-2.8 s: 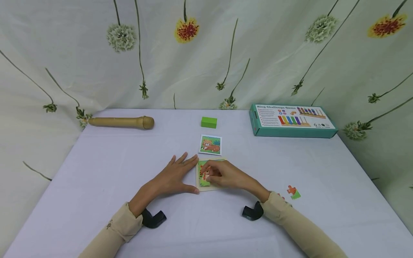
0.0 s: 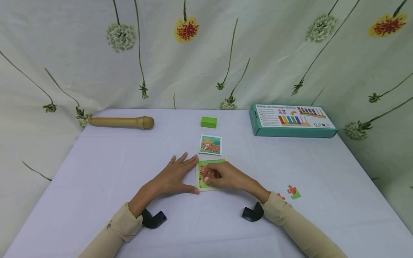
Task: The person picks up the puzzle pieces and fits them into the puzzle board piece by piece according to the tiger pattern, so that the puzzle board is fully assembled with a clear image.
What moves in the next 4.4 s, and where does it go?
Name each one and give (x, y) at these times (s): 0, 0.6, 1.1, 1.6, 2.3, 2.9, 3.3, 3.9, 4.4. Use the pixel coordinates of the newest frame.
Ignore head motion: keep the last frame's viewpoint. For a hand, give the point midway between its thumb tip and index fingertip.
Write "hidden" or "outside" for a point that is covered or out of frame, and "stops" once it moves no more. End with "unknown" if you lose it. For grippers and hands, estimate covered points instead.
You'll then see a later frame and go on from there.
orange and green edge puzzle piece: (281, 196) (281, 196) (281, 196) (281, 196) (276, 199) (277, 198) (274, 194) (265, 189) (249, 181)
right hand: (197, 180) (221, 180) (252, 186) (266, 193) (265, 197) (265, 198) (265, 194) (255, 187) (241, 179)

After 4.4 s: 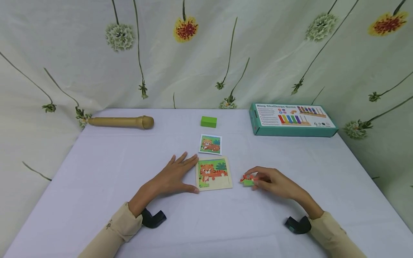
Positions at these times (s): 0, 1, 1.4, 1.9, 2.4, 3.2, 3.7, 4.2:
orange and green edge puzzle piece: (248, 181) (219, 179) (215, 180) stops
right hand: (241, 179) (215, 178) (208, 179) stops

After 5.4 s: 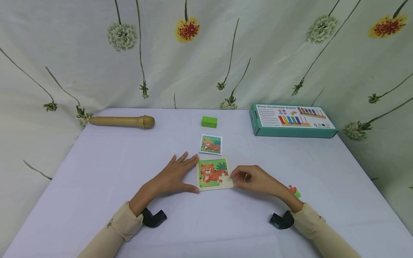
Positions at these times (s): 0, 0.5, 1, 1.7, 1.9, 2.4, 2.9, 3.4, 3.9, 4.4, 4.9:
orange and green corner puzzle piece: (295, 191) (295, 191) (295, 191) (293, 192) (293, 192) (289, 191) (289, 191) (289, 191) (285, 188) (272, 181) (259, 176)
right hand: (225, 182) (262, 183) (282, 190) (286, 193) (286, 193) (281, 193) (279, 191) (280, 191) (275, 185) (261, 178) (250, 174)

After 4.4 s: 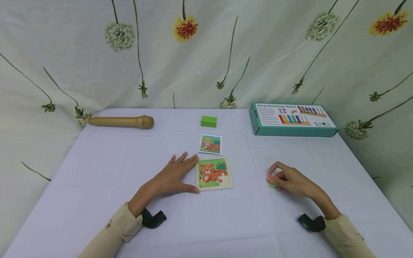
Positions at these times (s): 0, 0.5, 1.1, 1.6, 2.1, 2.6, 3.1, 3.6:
orange and green corner puzzle piece: (272, 181) (258, 176) (240, 176) (226, 178) (223, 179) (222, 179) (223, 180) hidden
right hand: (261, 178) (250, 174) (232, 175) (219, 175) (216, 177) stops

